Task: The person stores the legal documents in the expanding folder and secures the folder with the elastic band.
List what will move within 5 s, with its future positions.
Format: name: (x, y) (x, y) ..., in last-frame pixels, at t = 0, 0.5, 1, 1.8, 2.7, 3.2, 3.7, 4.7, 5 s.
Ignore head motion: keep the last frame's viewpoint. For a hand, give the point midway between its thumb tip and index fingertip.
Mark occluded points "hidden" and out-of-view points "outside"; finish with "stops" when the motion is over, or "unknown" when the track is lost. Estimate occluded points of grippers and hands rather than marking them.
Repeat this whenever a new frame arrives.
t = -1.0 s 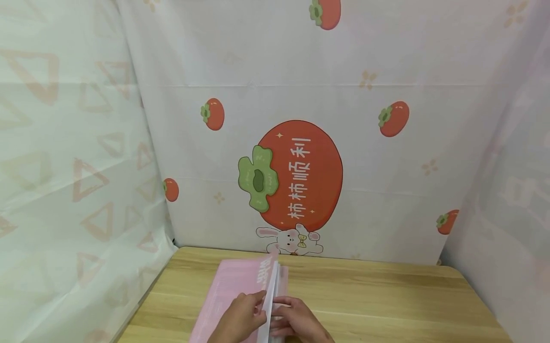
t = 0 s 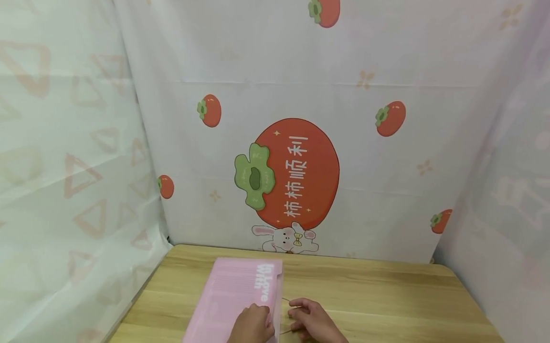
thin elastic cord loop: (291, 302) (298, 306) (300, 311) (302, 315) (302, 317) (299, 316) (292, 315) (278, 308) (274, 305)
left hand: (268, 330) (269, 333) (266, 333) (248, 324) (248, 319) stops
right hand: (290, 311) (298, 309) (302, 307) (301, 311) (302, 311) (300, 311) (291, 314) (277, 312) (274, 310)

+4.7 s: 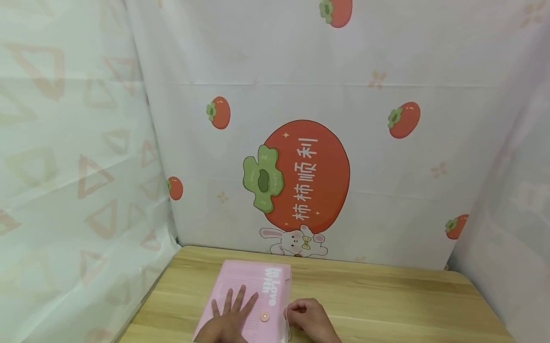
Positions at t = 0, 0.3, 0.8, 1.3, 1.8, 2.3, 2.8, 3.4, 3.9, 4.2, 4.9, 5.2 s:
thin elastic cord loop: (286, 313) (282, 310) (276, 310) (273, 312) (268, 312) (266, 311) hidden hidden hidden hidden hidden hidden
right hand: (285, 317) (282, 315) (275, 315) (272, 317) (271, 319) (267, 319) (264, 320) stops

